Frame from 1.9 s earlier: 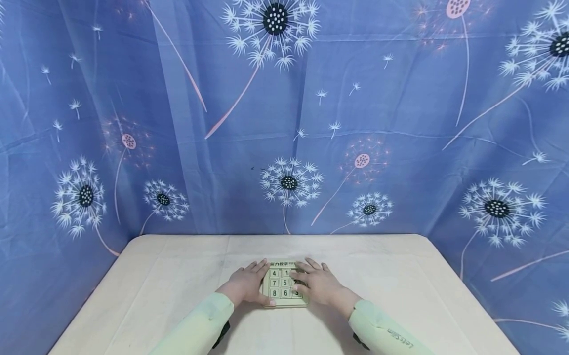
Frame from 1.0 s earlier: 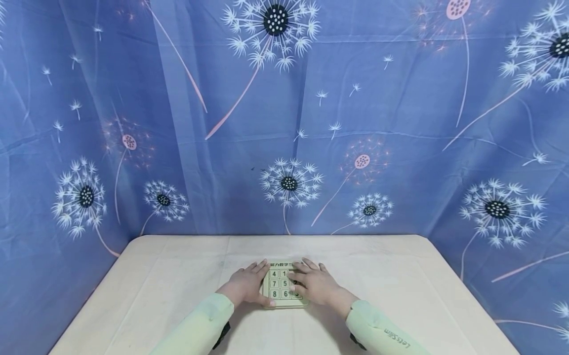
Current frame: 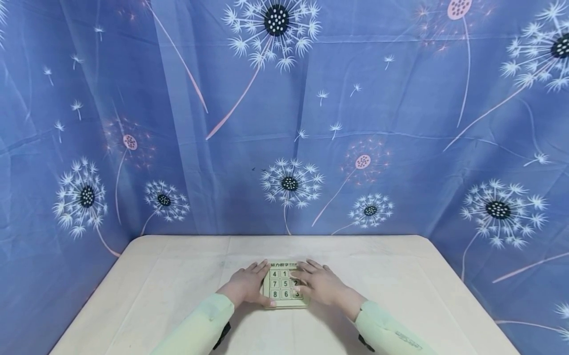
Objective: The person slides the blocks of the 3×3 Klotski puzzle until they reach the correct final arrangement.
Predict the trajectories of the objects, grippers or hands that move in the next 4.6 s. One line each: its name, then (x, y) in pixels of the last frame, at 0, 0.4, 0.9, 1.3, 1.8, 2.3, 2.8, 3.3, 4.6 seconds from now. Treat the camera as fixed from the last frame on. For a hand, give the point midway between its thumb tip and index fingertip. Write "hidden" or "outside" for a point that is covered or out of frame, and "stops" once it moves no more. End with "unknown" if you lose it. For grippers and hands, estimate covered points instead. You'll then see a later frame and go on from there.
right hand: (297, 281) (302, 290) (303, 295) (302, 294) (301, 290) (300, 288) (301, 285) unknown

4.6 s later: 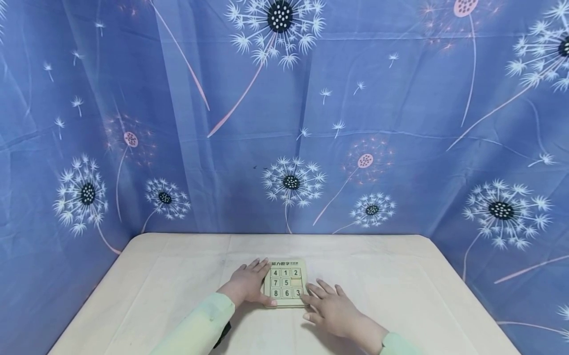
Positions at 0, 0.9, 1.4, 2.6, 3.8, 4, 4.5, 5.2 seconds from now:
right hand: (304, 306) (302, 301) (303, 296) (300, 295) unknown

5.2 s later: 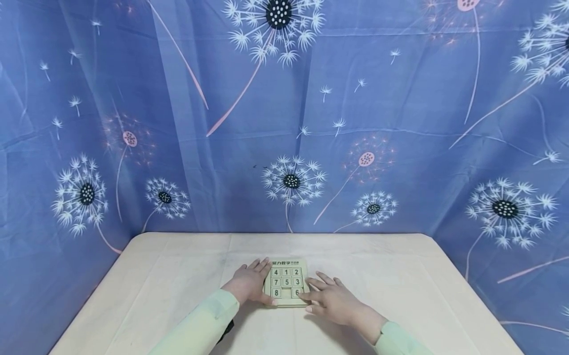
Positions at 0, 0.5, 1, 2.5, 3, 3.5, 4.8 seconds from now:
right hand: (306, 304) (307, 304) (306, 303) (283, 303) (284, 302) (289, 301) (295, 302)

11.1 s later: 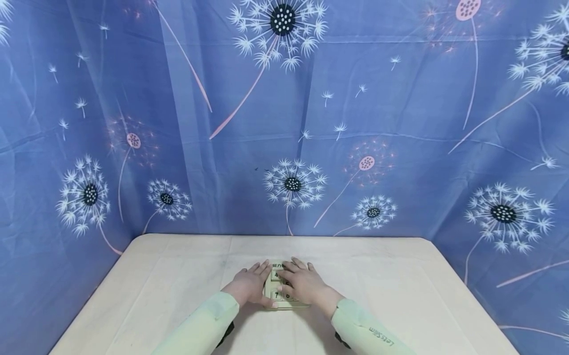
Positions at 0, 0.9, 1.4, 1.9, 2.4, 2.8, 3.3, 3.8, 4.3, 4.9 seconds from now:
right hand: (281, 280) (282, 282) (281, 286) (282, 289) (282, 291) (284, 290) (294, 284) stops

